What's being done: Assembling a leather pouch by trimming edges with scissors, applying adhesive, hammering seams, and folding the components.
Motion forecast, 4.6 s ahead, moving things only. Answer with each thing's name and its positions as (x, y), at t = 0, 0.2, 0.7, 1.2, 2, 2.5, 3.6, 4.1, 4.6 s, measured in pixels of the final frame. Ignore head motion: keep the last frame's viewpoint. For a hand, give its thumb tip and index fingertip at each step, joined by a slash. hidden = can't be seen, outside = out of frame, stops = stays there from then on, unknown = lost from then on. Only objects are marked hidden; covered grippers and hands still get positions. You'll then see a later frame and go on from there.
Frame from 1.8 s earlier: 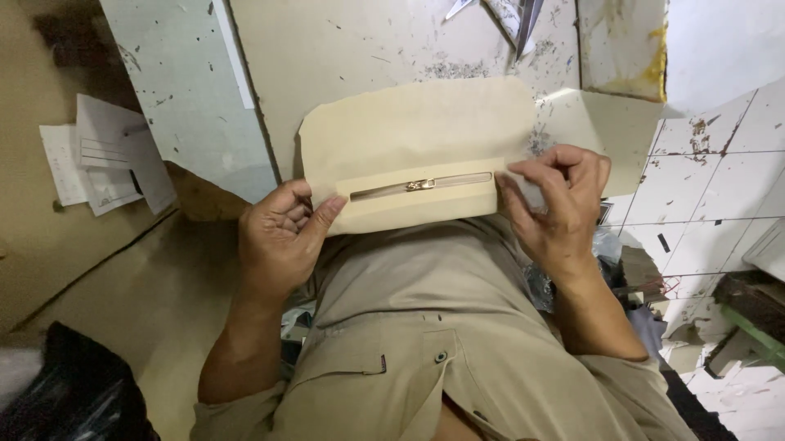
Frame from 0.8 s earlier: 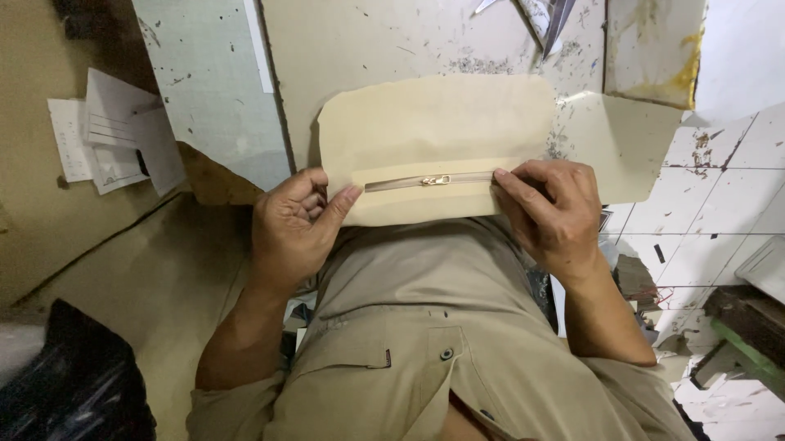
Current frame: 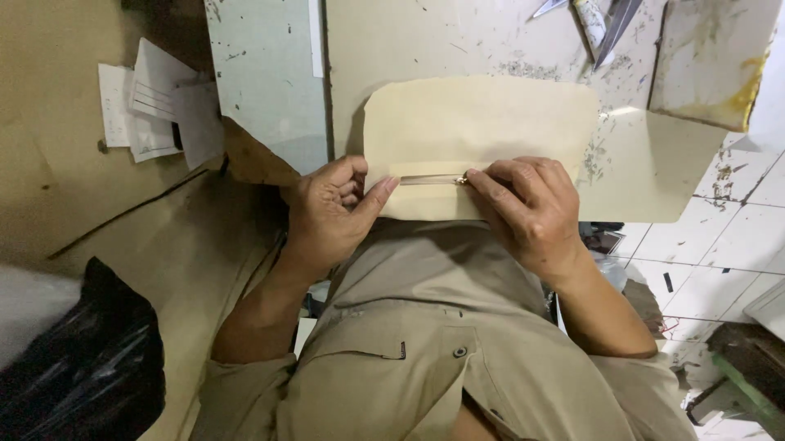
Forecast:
left hand: (386, 182)/(373, 180) (384, 180)/(371, 184) (385, 183)/(371, 186) (386, 187)/(376, 181) (389, 184)/(379, 178) (365, 181)/(336, 150) (478, 243)/(490, 193) (535, 248)/(563, 193) (522, 242)/(546, 192)
right hand: (477, 179)/(472, 175) (474, 179)/(472, 176) (492, 183)/(487, 178) (459, 182)/(456, 177) (447, 189)/(441, 186) (419, 196)/(410, 185) (544, 183)/(538, 180) (566, 195)/(569, 191) (564, 205)/(569, 189)

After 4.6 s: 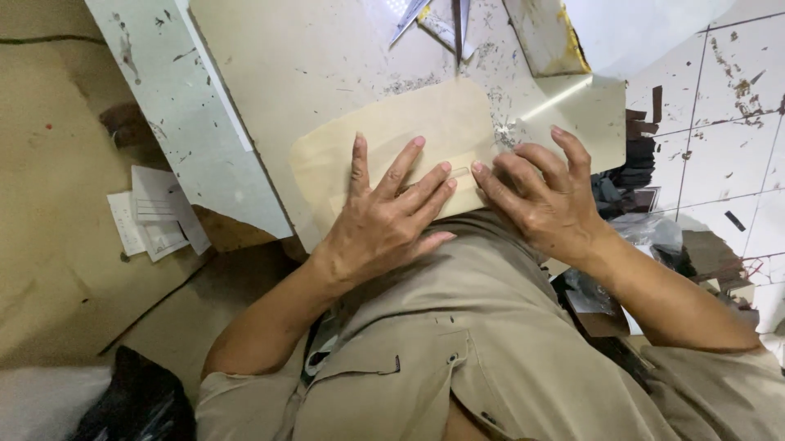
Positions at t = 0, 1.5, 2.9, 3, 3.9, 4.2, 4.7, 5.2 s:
beige leather panel with zipper: (392, 157) (370, 183) (389, 170) (391, 167) (386, 183) (417, 282) (367, 191) (348, 191)
red-handled scissors: (454, 17) (454, 17) (454, 17) (454, 17) (454, 17) (454, 17) outside outside
left hand: (456, 232)/(455, 183) (349, 269)/(332, 233) (448, 235)/(442, 204) (447, 230)/(442, 202) (440, 234)/(440, 223) (378, 283)/(384, 262) (351, 251)/(301, 214) (306, 236)/(299, 226)
right hand: (483, 188)/(482, 172) (388, 155)/(375, 96) (478, 215)/(472, 180) (478, 212)/(473, 181) (479, 222)/(471, 174) (464, 254)/(454, 244) outside outside

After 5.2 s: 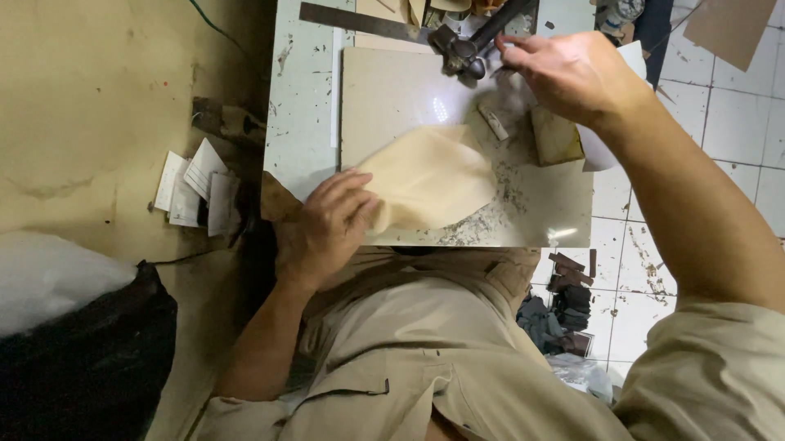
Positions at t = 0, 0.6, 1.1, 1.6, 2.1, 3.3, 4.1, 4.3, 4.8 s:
beige leather panel with zipper: (423, 179) (395, 182) (411, 184) (385, 162) (380, 162) (387, 153) (368, 159) stops
red-handled scissors: (509, 59) (505, 183) (468, 214) (485, 221) (440, 284) (414, 268) (386, 220) (400, 203) (392, 207)
left hand: (377, 204)/(373, 196) (275, 164)/(287, 160) (378, 164)/(370, 159) (345, 212)/(329, 220) (326, 207)/(331, 208) (350, 216)/(332, 199) (368, 231)/(342, 211) stops
right hand: (532, 63)/(515, 69) (504, 201)/(524, 206) (492, 206)/(485, 211) (522, 237)/(495, 209) (461, 298)/(431, 291) (455, 264)/(403, 285) (379, 230)/(388, 218) (376, 231)/(390, 210) (381, 221)/(392, 204)

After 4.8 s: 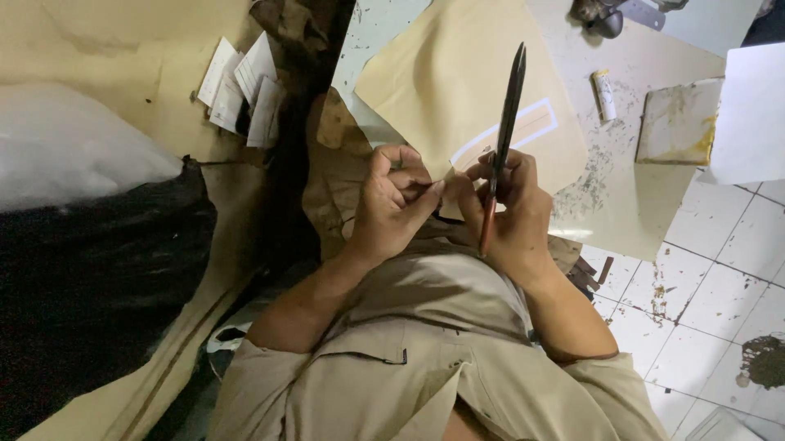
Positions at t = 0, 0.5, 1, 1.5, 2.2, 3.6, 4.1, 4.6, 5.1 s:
beige leather panel with zipper: (472, 98) (481, 109) (485, 106) (487, 105) (487, 105) (488, 106) (479, 110) stops
red-handled scissors: (498, 165) (498, 259) (494, 243) (489, 240) (485, 243) (508, 239) (516, 230) (520, 235) (540, 240)
left hand: (443, 186)/(419, 158) (430, 177)/(409, 155) (429, 177)/(406, 155) (429, 177)/(406, 155) (428, 178)/(405, 157) (427, 181)/(404, 160) (411, 188)/(385, 159) (374, 187)/(355, 164) (321, 189)/(335, 161)
right hand: (469, 178)/(491, 162) (550, 272)/(472, 281) (533, 250)/(464, 264) (528, 247)/(457, 259) (524, 250)/(453, 259) (540, 242)/(469, 256) (546, 226)/(479, 242) (544, 227)/(481, 242) (559, 234)/(494, 244)

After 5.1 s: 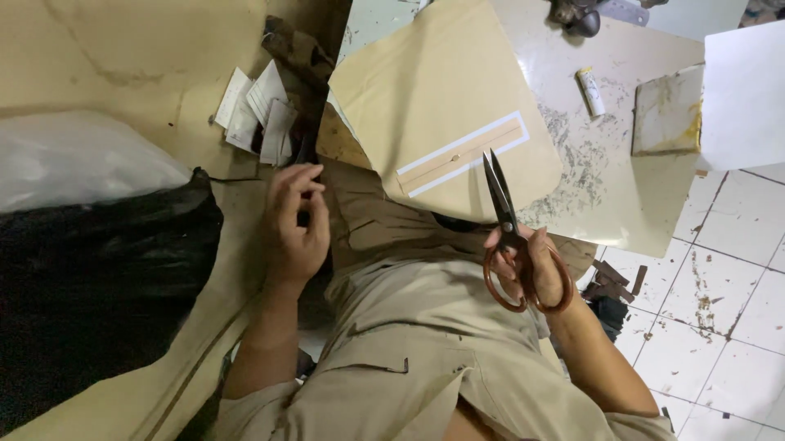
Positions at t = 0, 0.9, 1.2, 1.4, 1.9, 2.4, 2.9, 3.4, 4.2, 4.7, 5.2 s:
beige leather panel with zipper: (446, 110) (460, 117) (467, 130) (532, 126) (466, 104) (451, 101) stops
red-handled scissors: (508, 228) (650, 171) (647, 173) (644, 145) (653, 174) stops
small white glue applicator: (590, 93) (590, 93) (590, 93) (590, 93) (628, 70) outside (725, 144) (519, 131) (443, 118) (443, 120) (625, 101)
white glue-stained cover sheet: (744, 98) (744, 98) (744, 98) (744, 98) (744, 98) (744, 98) (744, 98) (744, 98) (744, 98) (744, 98) (739, 74)
left hand: (310, 192)/(320, 165) (489, 89)/(497, 30) (503, 93)/(487, 89) (551, 125)/(541, 124) (471, 54)/(449, 25) (548, 125)/(576, 65) (600, 118)/(596, 68) (531, 145)/(540, 131) (451, 135)/(455, 113) (452, 137)/(456, 118) (595, 136)/(624, 110)
right hand: (543, 228)/(484, 242) (635, 196)/(663, 164) (627, 192)/(651, 173) (604, 143)/(620, 131) (623, 85)/(631, 72) (771, 179)/(780, 156) (664, 181)/(705, 152) (523, 176)/(545, 128) (542, 106)/(581, 50) (671, 113)/outside (733, 142)/(737, 115)

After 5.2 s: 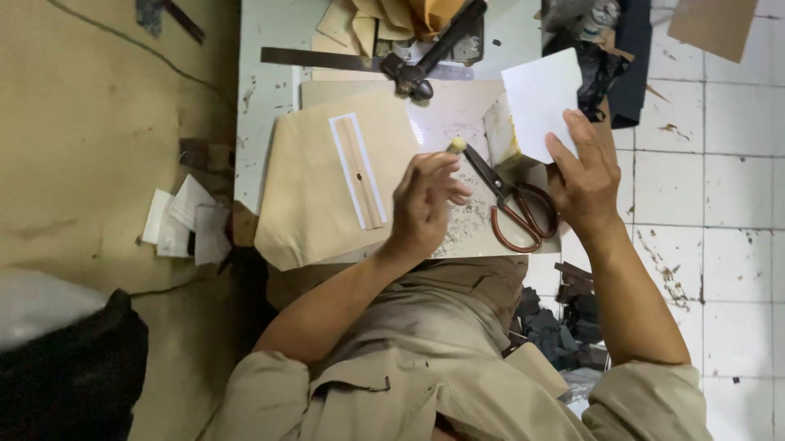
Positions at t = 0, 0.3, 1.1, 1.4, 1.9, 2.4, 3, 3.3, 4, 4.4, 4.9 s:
small white glue applicator: (454, 151) (467, 133) (475, 70) (476, 68) (466, 55) (436, 112) (520, 160) (588, 105) (524, 93) (543, 100) (435, 133)
white glue-stained cover sheet: (543, 105) (546, 104) (542, 97) (664, 36) (514, 45) (507, 47) stops
square glue container: (505, 135) (505, 135) (526, 129) (527, 120) (519, 106) (511, 108) stops
left hand: (445, 180)/(452, 159) (463, 157)/(488, 150) (538, 166)/(501, 67) (538, 166)/(495, 65) (526, 160)/(484, 53) (495, 249)/(471, 113) (483, 331)/(496, 198) (354, 193)/(346, 153) (336, 170)/(329, 137) stops
right hand: (555, 155)/(548, 136) (555, 153)/(551, 152) (581, 135)/(567, 136) (733, 44)/(745, 43) (537, 39)/(552, 23) (596, 92)/(594, 85) (541, 172)/(544, 167) (608, 101)/(606, 94) (531, 89)/(529, 76) (554, 85)/(546, 80) (444, 115)/(444, 110)

